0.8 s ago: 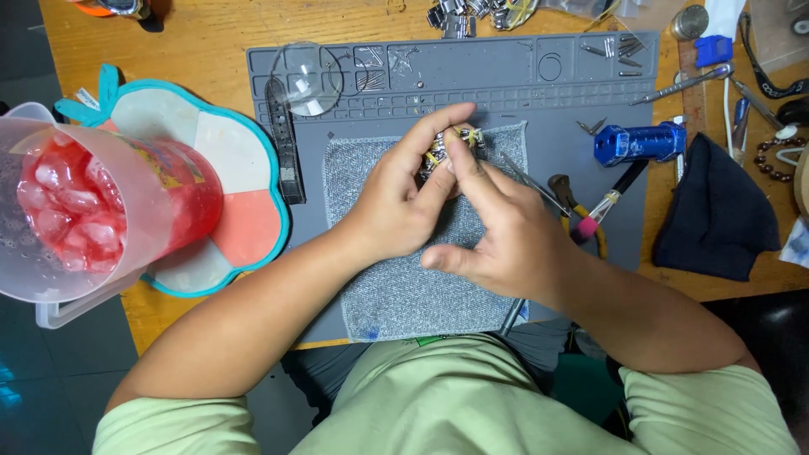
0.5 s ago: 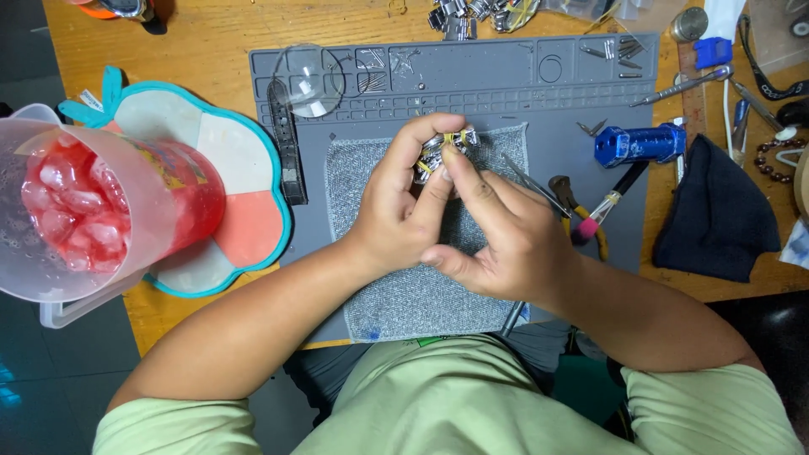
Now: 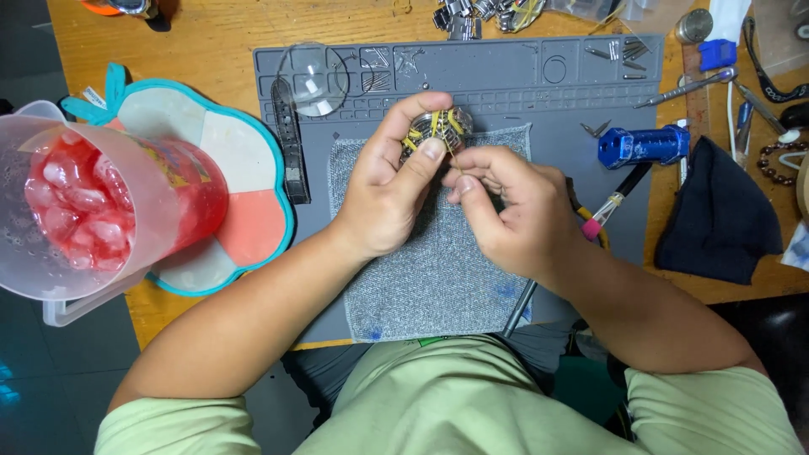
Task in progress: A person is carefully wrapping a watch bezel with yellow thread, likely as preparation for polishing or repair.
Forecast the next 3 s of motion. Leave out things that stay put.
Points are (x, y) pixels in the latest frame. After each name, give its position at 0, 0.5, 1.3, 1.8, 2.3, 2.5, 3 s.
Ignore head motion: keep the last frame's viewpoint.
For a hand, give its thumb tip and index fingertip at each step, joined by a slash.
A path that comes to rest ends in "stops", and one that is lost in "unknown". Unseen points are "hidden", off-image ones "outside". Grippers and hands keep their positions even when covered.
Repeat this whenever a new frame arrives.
bundle of metal watch bands wrapped with yellow rubber bands: (436, 134) (449, 142) (444, 139) (452, 151) (455, 169) (458, 172) (462, 168)
left hand: (437, 142)/(446, 101) (436, 154)/(460, 108) (440, 147)/(457, 108) (446, 163)/(469, 125) (450, 183)/(463, 134) (453, 185)/(465, 141) (465, 182)/(476, 141)
right hand: (462, 180)/(458, 168) (440, 205)/(438, 164) (472, 190)/(459, 164) (484, 190)/(471, 174) (508, 189)/(501, 156) (506, 189)/(500, 148) (477, 205)/(502, 173)

